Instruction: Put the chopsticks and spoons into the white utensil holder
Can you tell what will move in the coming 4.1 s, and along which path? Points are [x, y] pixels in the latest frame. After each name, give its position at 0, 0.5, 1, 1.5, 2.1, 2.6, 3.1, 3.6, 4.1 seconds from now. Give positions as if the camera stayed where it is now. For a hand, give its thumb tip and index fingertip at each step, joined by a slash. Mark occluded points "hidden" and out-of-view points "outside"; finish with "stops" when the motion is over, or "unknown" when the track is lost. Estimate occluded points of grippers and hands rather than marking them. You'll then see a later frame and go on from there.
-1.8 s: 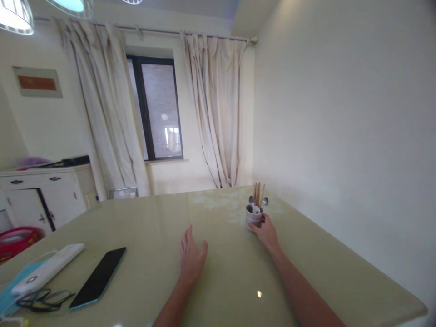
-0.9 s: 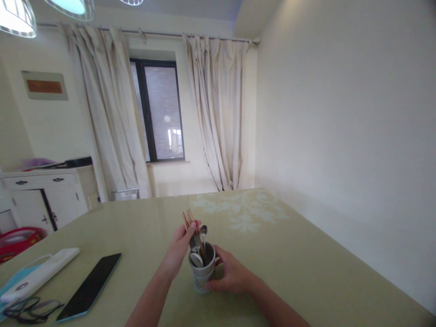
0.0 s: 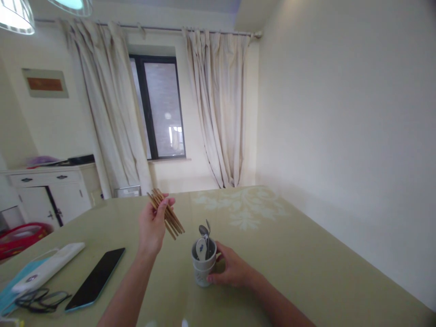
white utensil holder: [204, 265] [204, 266] [204, 268] [204, 266] [205, 265] [215, 269] [216, 273] stops
bunch of wooden chopsticks: [167, 213] [183, 222] [181, 230] [185, 239] [187, 233] [181, 234] stops
long metal spoon: [208, 233] [208, 233] [208, 233] [208, 233] [208, 233] [219, 237] [241, 228] [218, 235] [172, 236]
long metal spoon: [205, 238] [205, 238] [205, 238] [205, 238] [205, 238] [205, 238] [205, 238] [205, 238] [216, 238]
left hand: [168, 197]/[167, 196] [192, 228]/[190, 228] [174, 242]/[181, 239] [185, 246]/[181, 237] [187, 235]/[188, 230] [209, 242]/[218, 244] [205, 244]/[220, 248] [206, 241]/[209, 240] [170, 238]/[175, 240]
right hand: [208, 287]/[204, 251] [207, 288]/[203, 251] [207, 289]/[203, 253] [207, 287]/[203, 251] [207, 288]/[205, 248] [217, 236]/[219, 245] [252, 215]/[251, 218] [227, 226]/[225, 231] [224, 230]/[217, 237]

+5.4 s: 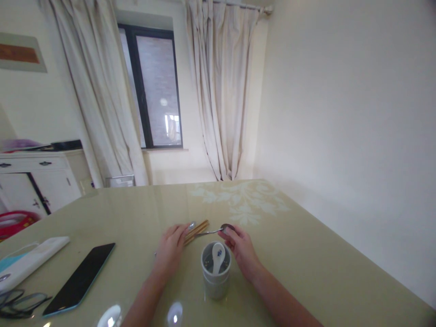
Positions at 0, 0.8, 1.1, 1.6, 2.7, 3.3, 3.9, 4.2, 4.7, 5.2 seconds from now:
white utensil holder: [216, 272] [216, 272] [216, 272] [216, 272] [216, 272] [216, 272] [216, 272] [216, 271] [204, 248] [196, 236]
long metal spoon: [204, 233] [168, 233] [172, 234] [171, 238] stops
white ceramic spoon: [218, 258] [218, 258] [218, 258] [219, 256] [213, 234] [168, 228] stops
left hand: [185, 231]/[191, 227] [167, 233]/[170, 233] [169, 234]/[172, 234] [172, 233]/[174, 234] [201, 232]/[200, 233] [157, 230]/[159, 230] [185, 229]/[197, 225] [204, 240]/[221, 240] [200, 231]/[203, 229] [191, 223]/[192, 222]
right hand: [225, 227]/[223, 227] [218, 240]/[220, 237] [214, 248]/[217, 237] [221, 241]/[220, 233] [224, 229]/[225, 228] [223, 232]/[224, 231] [233, 224]/[219, 234] [229, 232]/[212, 237] [230, 229]/[215, 232] [225, 230]/[214, 232]

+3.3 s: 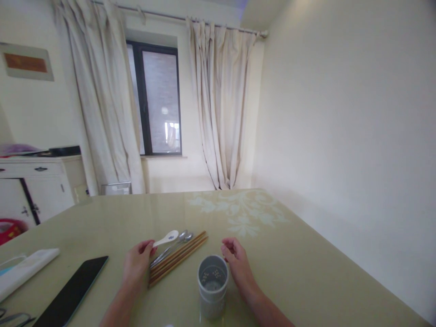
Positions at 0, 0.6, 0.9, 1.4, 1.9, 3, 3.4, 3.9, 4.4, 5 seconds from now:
white utensil holder: [213, 288] [213, 288] [215, 288] [203, 263] [194, 249] [196, 245] [196, 245] [208, 257] [226, 276] [226, 277]
left hand: [153, 241]/[155, 242] [183, 242]/[194, 236] [202, 254]/[220, 254] [198, 243]/[201, 241] [189, 235]/[190, 233] [232, 284]/[238, 287] [209, 259]/[213, 247] [212, 260]/[206, 240] [188, 260]/[193, 238] [183, 252]/[185, 253]
right hand: [222, 245]/[222, 244] [232, 237]/[218, 246] [228, 245]/[211, 250] [229, 241]/[213, 244] [224, 243]/[212, 244] [199, 285]/[201, 282] [207, 260]/[208, 266] [230, 234]/[224, 242] [233, 232]/[222, 244] [234, 233]/[221, 246]

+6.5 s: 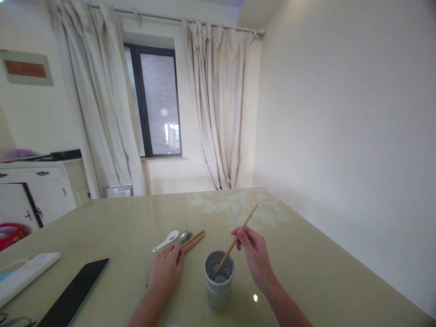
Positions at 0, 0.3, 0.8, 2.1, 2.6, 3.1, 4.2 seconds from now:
wooden chopstick: [236, 240] [225, 246] stops
wooden chopstick: hidden [184, 256] [211, 252] [228, 243] [225, 245] stops
wooden chopstick: hidden hidden hidden [185, 256] [190, 250] [199, 248] [232, 238]
left hand: [179, 253]/[182, 257] [180, 256]/[181, 261] [207, 258]/[211, 259] [180, 255]/[182, 259] [187, 251]/[189, 255] [197, 249]/[199, 250] [179, 255]/[181, 256]
right hand: [239, 229]/[232, 235] [226, 236]/[221, 237] [216, 244]/[215, 253] [228, 236]/[228, 238] [226, 236]/[228, 238] [227, 235]/[224, 240] [233, 231]/[232, 240]

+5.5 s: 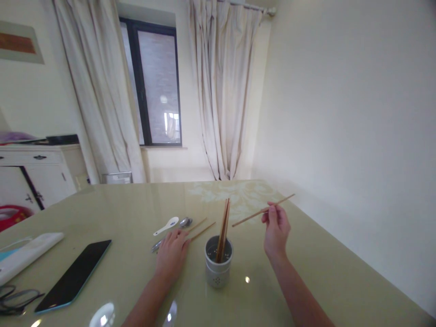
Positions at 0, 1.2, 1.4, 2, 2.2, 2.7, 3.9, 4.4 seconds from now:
wooden chopstick: [264, 211] [227, 227] [228, 228] hidden hidden hidden hidden hidden
wooden chopstick: [191, 239] [197, 240] [197, 240] [202, 233] [215, 233] [263, 212] [229, 223] [229, 223]
wooden chopstick: [190, 230] [190, 230] [190, 230] [190, 230] [190, 230] [187, 232] [227, 231] [234, 223]
left hand: [188, 238]/[190, 236] [190, 242]/[192, 245] [190, 243]/[192, 245] [199, 236]/[201, 238] [208, 241]/[210, 241] [184, 238]/[190, 233] [204, 249]/[212, 239] [207, 243]/[215, 238]
right hand: [270, 205]/[266, 205] [228, 224]/[228, 221] [229, 223]/[231, 220] [229, 220]/[226, 225] [222, 225]/[220, 231] [270, 207]/[267, 207] [230, 236]/[223, 234] [240, 218]/[237, 220]

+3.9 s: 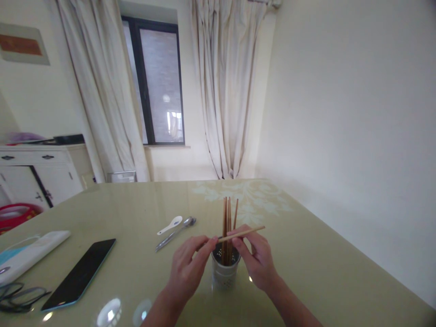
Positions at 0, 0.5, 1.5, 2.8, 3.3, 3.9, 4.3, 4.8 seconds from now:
long metal spoon: [176, 235] [176, 235] [176, 235] [176, 235] [177, 234] [182, 230] [222, 238] [244, 229]
wooden chopstick: [235, 235] [242, 226] hidden hidden hidden hidden hidden hidden
left hand: [208, 250]/[216, 240] [211, 244]/[220, 239] [211, 242]/[217, 236] [179, 235]/[182, 227] [169, 238]/[174, 236] [182, 227]/[185, 228] [210, 251]/[216, 245] [179, 239]/[183, 235]
right hand: [235, 237]/[228, 236] [246, 219]/[242, 220] [235, 221]/[237, 218] [233, 222]/[227, 233] [235, 221]/[228, 232] [243, 220]/[238, 220] [234, 242]/[229, 238] [259, 214]/[254, 215]

